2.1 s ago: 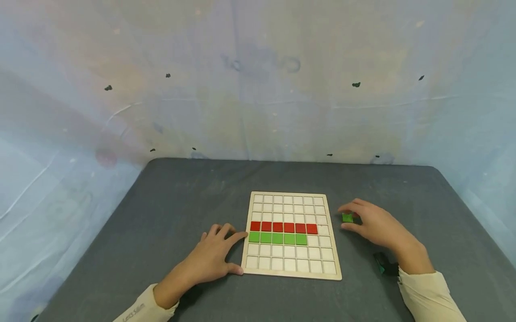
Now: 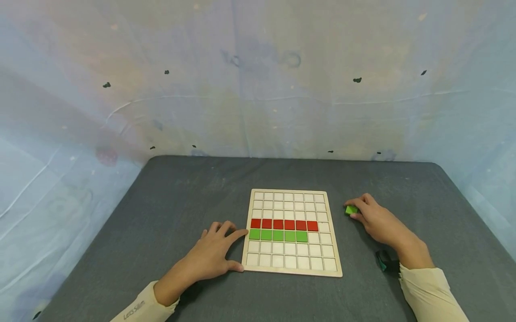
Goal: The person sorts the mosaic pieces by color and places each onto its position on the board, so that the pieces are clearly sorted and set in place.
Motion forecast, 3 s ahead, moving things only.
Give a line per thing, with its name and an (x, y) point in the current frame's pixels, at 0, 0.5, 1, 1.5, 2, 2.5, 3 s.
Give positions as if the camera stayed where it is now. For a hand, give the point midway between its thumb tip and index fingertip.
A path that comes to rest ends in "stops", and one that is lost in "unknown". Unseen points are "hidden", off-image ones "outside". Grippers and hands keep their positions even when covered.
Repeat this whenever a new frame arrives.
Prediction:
green square mosaic tile: (352, 210) (350, 209) (346, 211) (335, 215) (324, 225) (315, 235) hidden
right hand: (345, 210) (344, 209) (340, 212) (330, 217) (318, 229) (313, 239) unknown

